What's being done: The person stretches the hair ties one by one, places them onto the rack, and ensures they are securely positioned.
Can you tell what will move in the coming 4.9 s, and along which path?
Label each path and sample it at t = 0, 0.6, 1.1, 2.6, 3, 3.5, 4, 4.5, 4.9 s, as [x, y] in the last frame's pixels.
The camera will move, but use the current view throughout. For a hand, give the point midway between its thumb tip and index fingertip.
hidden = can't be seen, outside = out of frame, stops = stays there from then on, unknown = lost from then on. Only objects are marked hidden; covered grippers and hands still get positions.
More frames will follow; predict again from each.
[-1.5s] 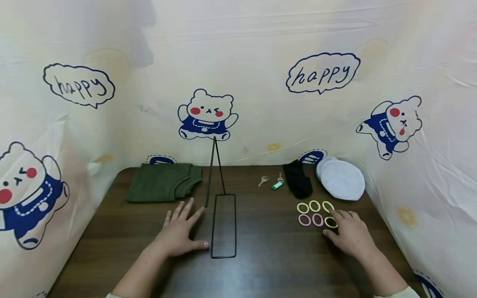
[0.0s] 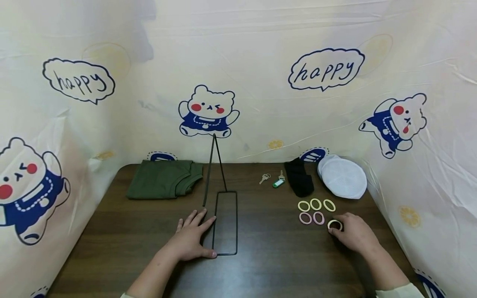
yellow hair tie: [335, 224] [333, 227] [331, 224] [290, 213] [272, 214] [256, 215] [236, 221] [222, 219] [214, 212]
right hand: [325, 226] [324, 228] [321, 224] [280, 214] [262, 216] [245, 216] [223, 222] [210, 220] [202, 213]

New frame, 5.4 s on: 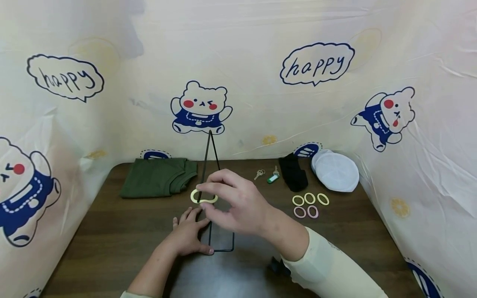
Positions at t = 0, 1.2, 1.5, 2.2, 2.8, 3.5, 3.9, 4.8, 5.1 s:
yellow hair tie: [204, 196] [205, 169] [206, 159] [209, 143] stops
right hand: [191, 198] [194, 169] [195, 159] [199, 143] [204, 141] [235, 164] [255, 181] [286, 203] [295, 206]

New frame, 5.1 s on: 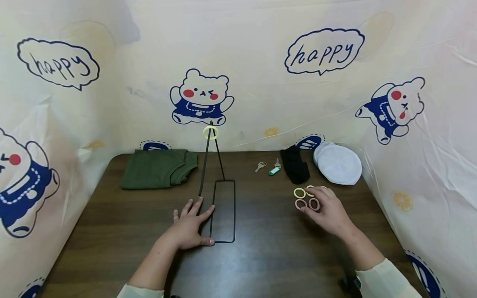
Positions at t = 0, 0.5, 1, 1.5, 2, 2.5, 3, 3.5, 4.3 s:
pink hair tie: [314, 204] [314, 204] [314, 204] [314, 204] [314, 204] [312, 200] [306, 195] [294, 192] [270, 191]
right hand: [297, 200] [304, 201] [307, 205] [308, 206] [308, 207] [305, 203] [297, 198] [286, 195] [260, 195]

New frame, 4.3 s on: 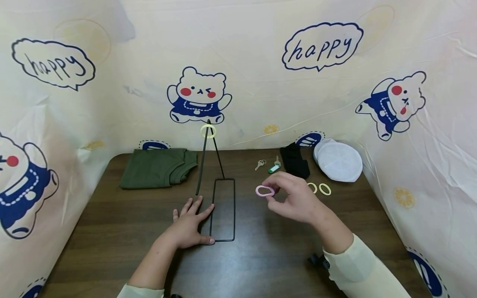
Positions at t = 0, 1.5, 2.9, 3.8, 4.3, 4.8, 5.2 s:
pink hair tie: [265, 190] [211, 204] [206, 166] [207, 144] [212, 134] [208, 132] [208, 132]
right hand: [258, 194] [206, 205] [199, 167] [200, 145] [205, 135] [213, 141] [222, 152]

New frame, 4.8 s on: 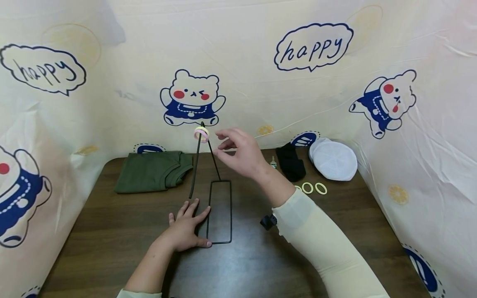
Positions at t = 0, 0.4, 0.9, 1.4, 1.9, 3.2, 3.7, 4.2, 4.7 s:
right hand: [207, 143] [216, 154] [233, 164] [248, 173] [260, 180] [288, 201] [289, 203] [289, 202] [282, 200]

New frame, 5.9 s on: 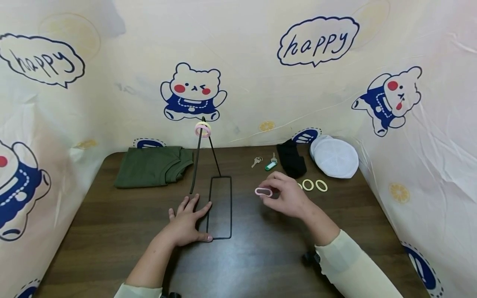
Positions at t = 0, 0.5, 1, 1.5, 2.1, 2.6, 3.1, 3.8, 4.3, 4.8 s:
pink hair tie: [263, 192] [244, 193] [226, 198] [213, 204] [201, 193] [198, 184] [199, 165] [205, 144] [209, 137] [202, 133]
right hand: [253, 194] [234, 196] [215, 201] [201, 205] [189, 194] [185, 183] [188, 166] [192, 143] [196, 135] [197, 133]

